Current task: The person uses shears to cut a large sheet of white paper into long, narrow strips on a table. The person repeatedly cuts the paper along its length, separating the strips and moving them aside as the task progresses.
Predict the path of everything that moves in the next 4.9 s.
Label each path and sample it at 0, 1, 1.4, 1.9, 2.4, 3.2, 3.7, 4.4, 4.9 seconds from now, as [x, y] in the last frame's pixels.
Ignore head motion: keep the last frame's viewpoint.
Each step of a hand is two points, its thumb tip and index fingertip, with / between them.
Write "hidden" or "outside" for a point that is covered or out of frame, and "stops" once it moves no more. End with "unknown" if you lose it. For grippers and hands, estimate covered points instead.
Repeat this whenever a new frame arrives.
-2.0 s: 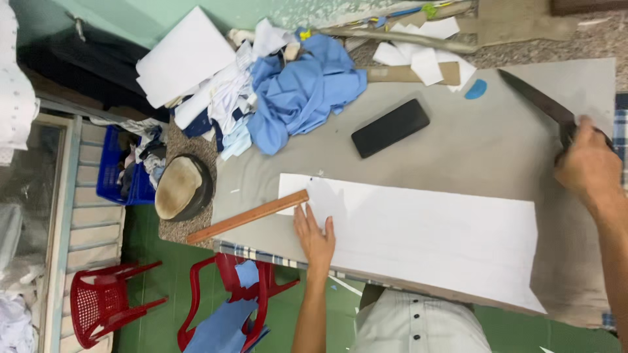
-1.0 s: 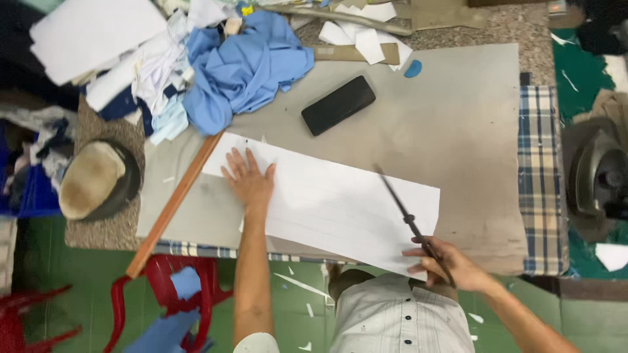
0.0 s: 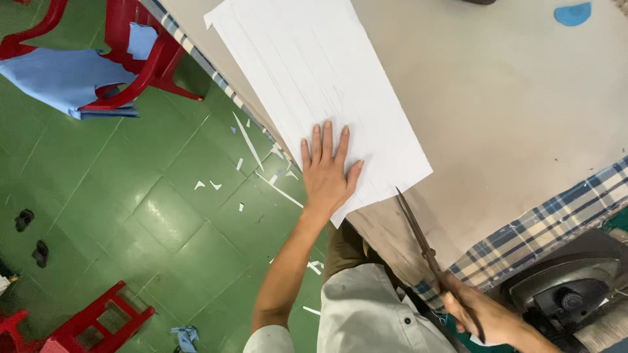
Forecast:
large dark tailor's shears: [429, 253] [407, 228] [410, 225] [417, 227] [400, 195] [385, 166] [388, 167] [373, 138] [353, 111]
left hand: [361, 160]/[346, 129] [359, 148]/[349, 119] [359, 147]/[348, 117] [356, 146]/[343, 116] [350, 145]/[337, 115] [330, 106]/[325, 74] [330, 106]/[320, 72] [324, 101]/[311, 69] [300, 77]/[285, 41]
right hand: [444, 293]/[429, 275] [409, 265]/[406, 251] [410, 263]/[413, 257] [420, 264]/[422, 250] [402, 228]/[403, 230] [386, 198]/[387, 200] [388, 198]/[390, 197] [369, 169]/[379, 182] [358, 138]/[361, 154]

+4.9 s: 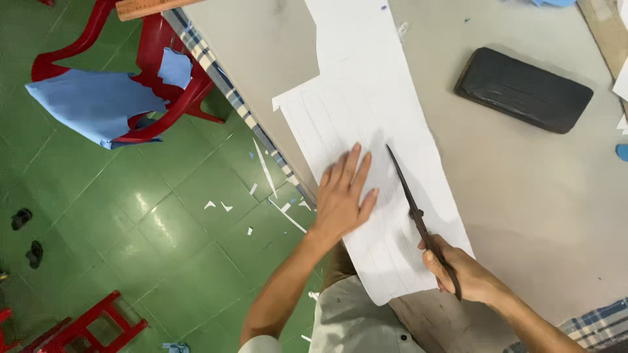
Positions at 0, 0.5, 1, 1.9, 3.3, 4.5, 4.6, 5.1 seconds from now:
large dark tailor's shears: [416, 214] [416, 212] [417, 209] [404, 177] [415, 109] [421, 94] [463, 113] [578, 239]
wide irregular white paper offcut: hidden hidden hidden hidden [405, 129] [405, 129] [408, 119] outside
left hand: [377, 189]/[368, 154] [366, 135]/[361, 101] [366, 135]/[360, 100] [362, 134]/[352, 97] [355, 131]/[338, 93] [343, 113]/[337, 91] [353, 70]/[338, 47] outside
right hand: [425, 251]/[418, 254] [421, 250]/[416, 249] [423, 246]/[418, 241] [409, 209]/[407, 217] [429, 144]/[445, 148] [449, 128]/[460, 113] [480, 163]/[494, 147] [533, 274]/[554, 272]

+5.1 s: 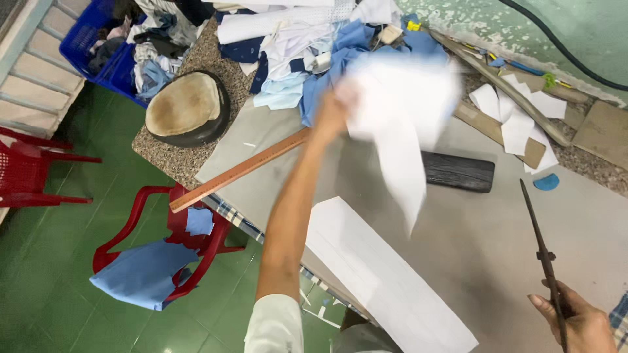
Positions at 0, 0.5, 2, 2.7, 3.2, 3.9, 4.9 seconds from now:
large dark tailor's shears: [545, 256] [514, 308] outside outside outside outside [458, 322]
white paper sheet with pencil outlines: [383, 277] [381, 278] [382, 251] stops
left hand: [358, 97]/[357, 87] [401, 270]/[369, 243] [423, 307]/[400, 280] [431, 299]/[405, 272] [431, 299]/[405, 272] [426, 297]/[405, 271] [420, 297]/[396, 271]
right hand: [531, 297]/[547, 289] [513, 352]/[509, 337] outside outside outside outside outside

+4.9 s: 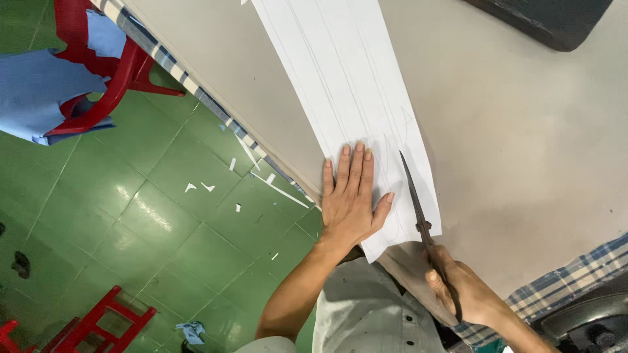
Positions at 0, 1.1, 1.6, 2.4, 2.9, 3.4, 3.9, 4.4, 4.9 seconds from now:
large dark tailor's shears: [423, 227] [412, 191] [408, 175] [395, 141] [389, 126] [387, 113] [379, 93] [366, 48] [450, 220]
white paper sheet with pencil outlines: [355, 118] [355, 118] [355, 118] [355, 118] [355, 118] [355, 118] [355, 118] [355, 118] [326, 107]
left hand: [391, 192]/[369, 152] [361, 98]/[346, 47] [358, 95]/[344, 46] [335, 36]/outside [330, 31]/outside [328, 31]/outside [327, 29]/outside [333, 40]/outside [313, 39]/outside
right hand: [426, 272]/[421, 266] [417, 237]/[409, 231] [413, 218]/[406, 218] [399, 182]/[395, 187] [388, 168]/[392, 175] [387, 154]/[387, 159] [377, 130]/[383, 146] [359, 84]/[376, 109] [447, 278]/[444, 261]

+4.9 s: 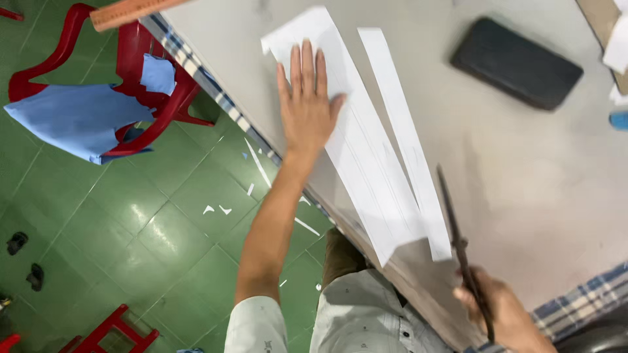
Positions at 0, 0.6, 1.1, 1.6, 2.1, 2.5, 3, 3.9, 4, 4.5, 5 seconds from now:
large dark tailor's shears: [458, 243] [424, 294] [413, 281] [416, 282] [419, 276] [408, 251] [402, 229] [396, 210] [392, 201] [387, 188] [379, 172]
left hand: [346, 92]/[320, 49] [384, 213]/[373, 182] [385, 212]/[369, 180] [385, 211]/[370, 180] [379, 210]/[365, 178] [377, 211]/[363, 178] [376, 212]/[361, 176] [352, 152]/[337, 118] [351, 152]/[337, 118] [352, 154]/[334, 119] [327, 98]/[315, 61]
right hand: [457, 294]/[454, 280] [438, 320]/[436, 347] [413, 322]/[409, 309] [415, 321]/[415, 309] [423, 319]/[420, 312] [407, 292]/[406, 284] [401, 269]/[402, 268] [394, 247]/[396, 244] [390, 237]/[395, 242] [386, 226]/[391, 230] [378, 207]/[378, 209]

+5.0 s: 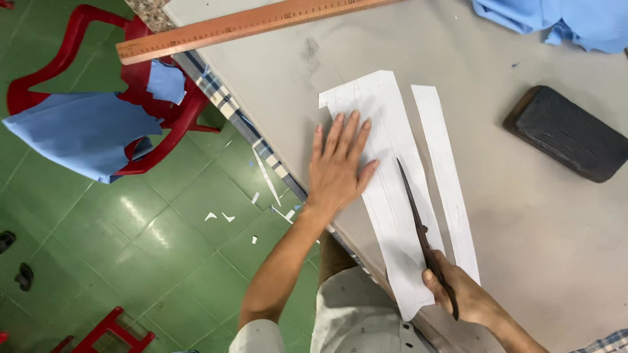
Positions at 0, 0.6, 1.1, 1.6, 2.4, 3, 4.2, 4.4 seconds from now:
large dark tailor's shears: [421, 230] [422, 229] [410, 196] [411, 191] [400, 158] [393, 129] [422, 306] [417, 300]
left hand: [378, 160]/[368, 121] [377, 154]/[366, 116] [375, 153]/[362, 113] [375, 152]/[360, 113] [373, 152]/[357, 111] [361, 125]/[343, 79] [389, 237]/[378, 207] [388, 236]/[377, 205]
right hand: [423, 273]/[417, 267] [423, 272]/[432, 281] [408, 235]/[408, 236] [411, 230]/[413, 233] [400, 197]/[411, 207] [399, 165]/[395, 174] outside/[418, 333] [420, 348]/[413, 324]

